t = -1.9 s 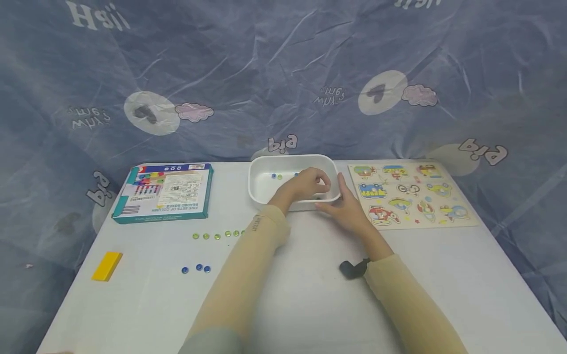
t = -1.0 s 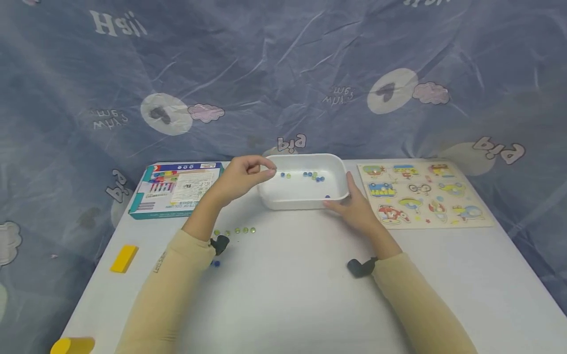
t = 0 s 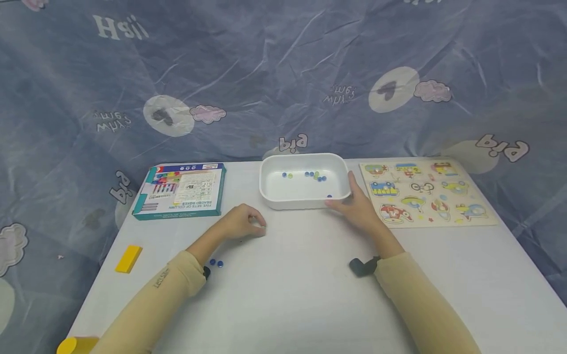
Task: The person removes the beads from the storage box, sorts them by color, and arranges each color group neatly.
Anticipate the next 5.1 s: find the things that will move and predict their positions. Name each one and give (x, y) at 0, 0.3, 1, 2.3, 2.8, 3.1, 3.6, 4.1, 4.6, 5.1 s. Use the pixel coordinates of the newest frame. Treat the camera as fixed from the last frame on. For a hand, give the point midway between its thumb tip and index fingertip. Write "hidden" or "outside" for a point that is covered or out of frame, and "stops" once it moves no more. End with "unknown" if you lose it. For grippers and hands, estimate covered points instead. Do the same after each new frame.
left hand: (272, 231) (271, 229) (274, 230) (297, 193) (294, 200) (295, 200) (288, 200) (295, 202) (306, 193) (311, 179)

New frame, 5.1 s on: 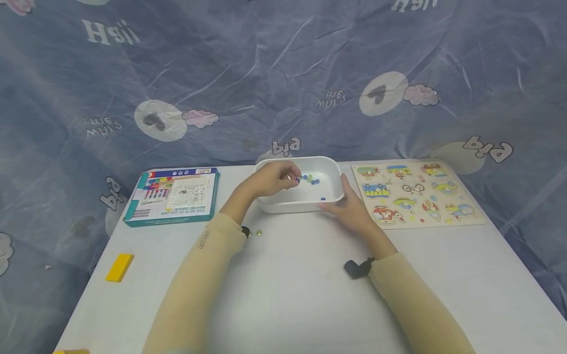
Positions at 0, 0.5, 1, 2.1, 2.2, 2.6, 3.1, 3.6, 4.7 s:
blue glass bead: (299, 180) (276, 188) (232, 237) (226, 265) stops
left hand: (304, 182) (283, 191) (241, 240) (235, 269) (235, 269) (237, 267) (244, 244) (261, 205) (290, 202)

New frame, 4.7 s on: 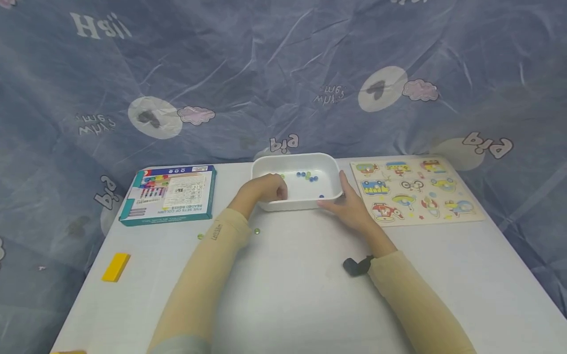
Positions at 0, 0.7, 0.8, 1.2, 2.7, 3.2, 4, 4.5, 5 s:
green glass bead: hidden hidden hidden hidden (263, 209) (267, 225) (270, 230) stops
left hand: (289, 201) (293, 203) (288, 203) (289, 202) (270, 211) (275, 227) (276, 231) (268, 196) (288, 196)

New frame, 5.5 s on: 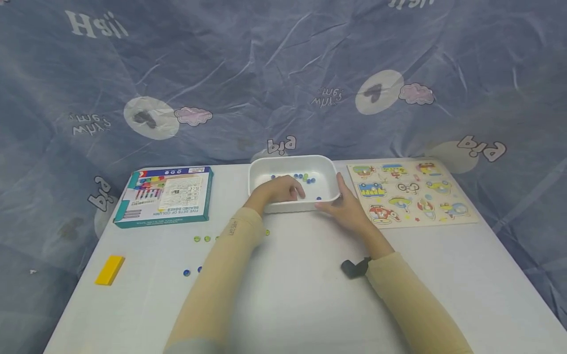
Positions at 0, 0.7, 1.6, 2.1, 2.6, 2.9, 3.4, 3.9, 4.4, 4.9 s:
green glass bead: hidden hidden (319, 189) (314, 174) (282, 203) (276, 227) (278, 233) stops
left hand: (305, 199) (328, 200) (325, 191) (321, 178) (290, 204) (283, 228) (285, 235) (289, 235) (290, 235) (298, 196)

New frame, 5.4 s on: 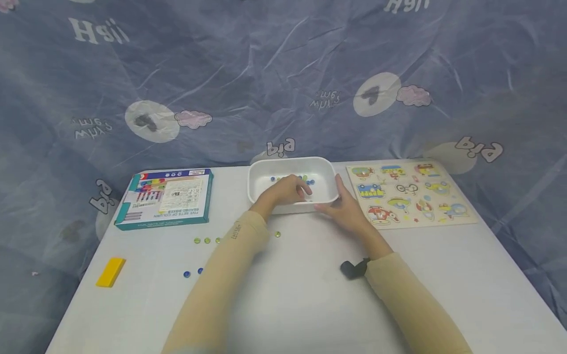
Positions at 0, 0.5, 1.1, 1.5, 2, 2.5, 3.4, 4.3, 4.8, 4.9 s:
blue glass bead: hidden hidden hidden (325, 190) (309, 175) (257, 200) (231, 265) stops
left hand: (313, 197) (326, 202) (332, 200) (334, 191) (317, 176) (266, 203) (239, 267) (241, 270) (246, 250) (251, 237)

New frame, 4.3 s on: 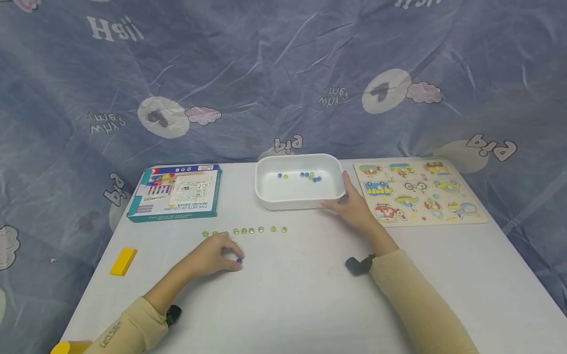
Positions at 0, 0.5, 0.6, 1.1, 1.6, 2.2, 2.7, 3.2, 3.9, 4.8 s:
blue glass bead: (302, 174) (302, 174) (302, 174) (302, 174) (302, 174) (302, 174) (304, 174) (316, 158) (261, 216) (253, 258)
left hand: (248, 263) (254, 244) (258, 231) (302, 177) (316, 173) (307, 175) (311, 177) (320, 159) (269, 217) (260, 260)

